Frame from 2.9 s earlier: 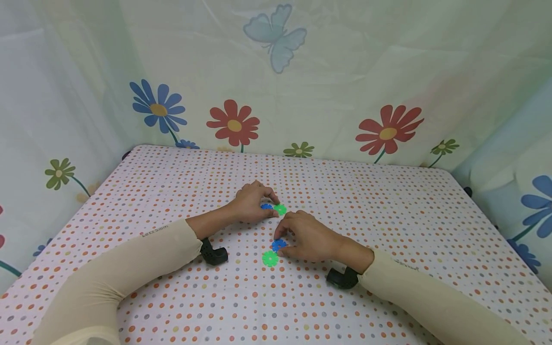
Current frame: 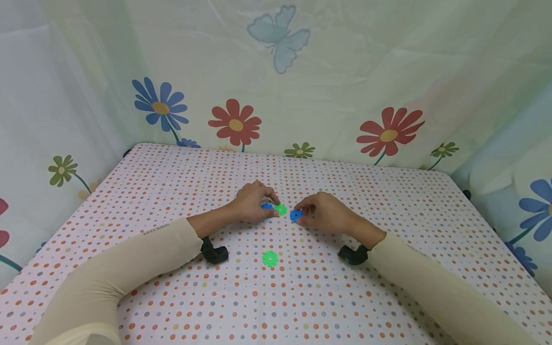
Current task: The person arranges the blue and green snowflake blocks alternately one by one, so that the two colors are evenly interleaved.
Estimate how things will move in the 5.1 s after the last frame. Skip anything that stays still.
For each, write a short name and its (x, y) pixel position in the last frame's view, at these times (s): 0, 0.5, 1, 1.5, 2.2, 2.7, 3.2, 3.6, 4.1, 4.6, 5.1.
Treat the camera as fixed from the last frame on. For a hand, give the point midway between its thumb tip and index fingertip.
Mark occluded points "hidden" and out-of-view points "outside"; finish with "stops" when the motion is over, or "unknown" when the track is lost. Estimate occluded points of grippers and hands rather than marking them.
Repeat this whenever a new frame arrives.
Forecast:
right hand: (308, 216) (308, 207) (307, 209) (304, 218) (303, 217) (305, 209) (305, 208) (305, 208) (300, 209) (282, 249) (279, 261)

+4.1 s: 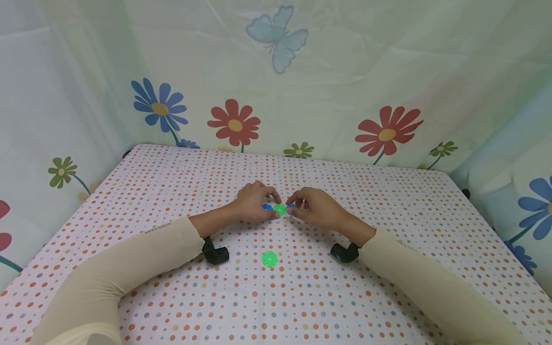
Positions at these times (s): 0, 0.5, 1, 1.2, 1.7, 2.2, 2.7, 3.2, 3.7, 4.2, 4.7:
green snowflake block: (270, 259) (270, 259) (270, 258) (270, 258) (270, 258) (268, 259) (267, 261) (269, 267) (271, 269) (281, 258) (303, 229)
right hand: (299, 209) (282, 249) (279, 261) (279, 261) (280, 263) (278, 261) (276, 265) (277, 271) (281, 271) (291, 261) (314, 230)

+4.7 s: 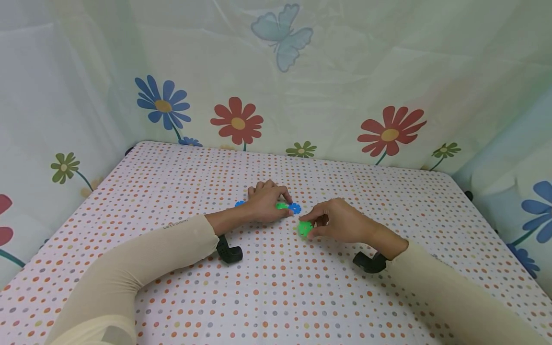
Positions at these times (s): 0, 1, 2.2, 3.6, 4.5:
green snowflake block: (304, 228) (309, 207) stops
right hand: (315, 230) (320, 207) stops

